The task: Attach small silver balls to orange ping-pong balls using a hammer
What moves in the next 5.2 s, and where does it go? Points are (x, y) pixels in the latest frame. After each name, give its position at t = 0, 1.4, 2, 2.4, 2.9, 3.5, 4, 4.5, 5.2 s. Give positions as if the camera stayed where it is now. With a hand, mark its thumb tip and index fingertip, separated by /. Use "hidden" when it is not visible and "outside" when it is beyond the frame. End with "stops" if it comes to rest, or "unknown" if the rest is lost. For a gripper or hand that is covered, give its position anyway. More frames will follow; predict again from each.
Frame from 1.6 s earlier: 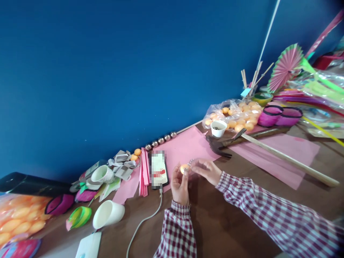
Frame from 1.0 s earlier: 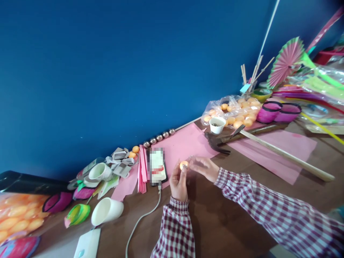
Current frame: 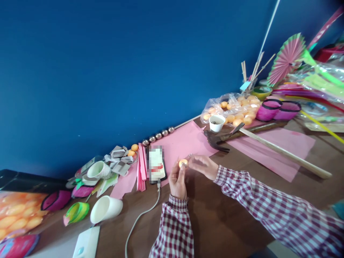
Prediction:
orange ping-pong ball: (183, 163) (184, 164) (184, 165) (183, 165) (179, 166) (179, 170) (173, 167) stops
small hammer with pale wooden handle: (276, 148) (276, 148) (276, 148) (276, 148) (276, 148) (276, 148) (220, 150) (211, 156) (207, 161)
left hand: (183, 167)/(178, 157) (185, 168)/(180, 159) (185, 169)/(180, 160) (184, 168)/(179, 159) (179, 166)/(177, 160) (176, 170)/(177, 160) (171, 169)/(171, 163) (167, 169)/(166, 161) (166, 169)/(167, 163)
right hand: (190, 165)/(189, 168) (190, 166)/(187, 162) (189, 165)/(187, 162) (188, 165)/(186, 162) (187, 168)/(183, 163) (270, 148)/(266, 140) (227, 155)/(223, 146) (212, 159)/(207, 150) (208, 163)/(202, 154)

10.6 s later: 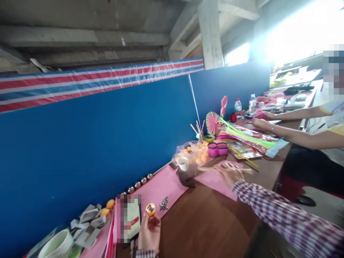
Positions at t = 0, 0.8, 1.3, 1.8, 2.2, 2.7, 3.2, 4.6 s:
orange ping-pong ball: (150, 209) (149, 213) (151, 213) (155, 210) stops
left hand: (148, 213)/(149, 212) (145, 212)/(148, 210) (149, 210)/(153, 207) (158, 210)/(154, 203) (161, 211)/(156, 202) (162, 211)/(156, 201) (161, 211)/(156, 202) (153, 210)/(153, 204)
right hand: (219, 171)/(215, 167) (186, 192)/(181, 186) (168, 198)/(169, 200) (163, 203)/(163, 203) (162, 206)/(163, 206) (161, 206)/(159, 209) (161, 205)/(162, 208) (161, 208)/(163, 212)

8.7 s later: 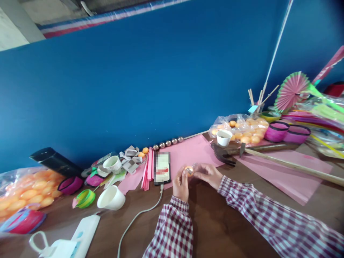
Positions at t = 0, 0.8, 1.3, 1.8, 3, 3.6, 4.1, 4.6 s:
small hammer with pale wooden handle: (286, 163) (286, 163) (286, 163) (286, 163) (224, 184) (227, 184) (224, 185) (224, 186)
right hand: (194, 175)/(194, 173) (194, 174)/(194, 171) (193, 171)/(194, 170) (274, 163)/(269, 155) (230, 192)/(220, 176) (232, 191)/(221, 172) (230, 192)/(218, 173) (234, 193)/(220, 176)

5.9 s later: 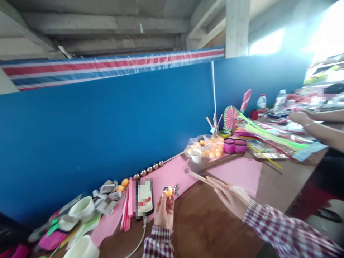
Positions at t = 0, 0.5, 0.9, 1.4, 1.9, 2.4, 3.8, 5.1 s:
small hammer with pale wooden handle: (213, 186) (235, 168) (240, 170) stops
left hand: (165, 194)/(166, 191) (163, 194)/(163, 191) (160, 194)/(162, 191) (161, 193)/(163, 192) (163, 193)/(160, 187) (163, 193)/(161, 188) (168, 193)/(164, 188) (168, 193)/(165, 186)
right hand: (218, 188)/(208, 178) (240, 170)/(232, 166) (210, 182)/(205, 178) (178, 183)/(178, 186) (176, 186)/(175, 189) (174, 186)/(174, 189) (172, 191)/(173, 193) (172, 192)/(173, 194)

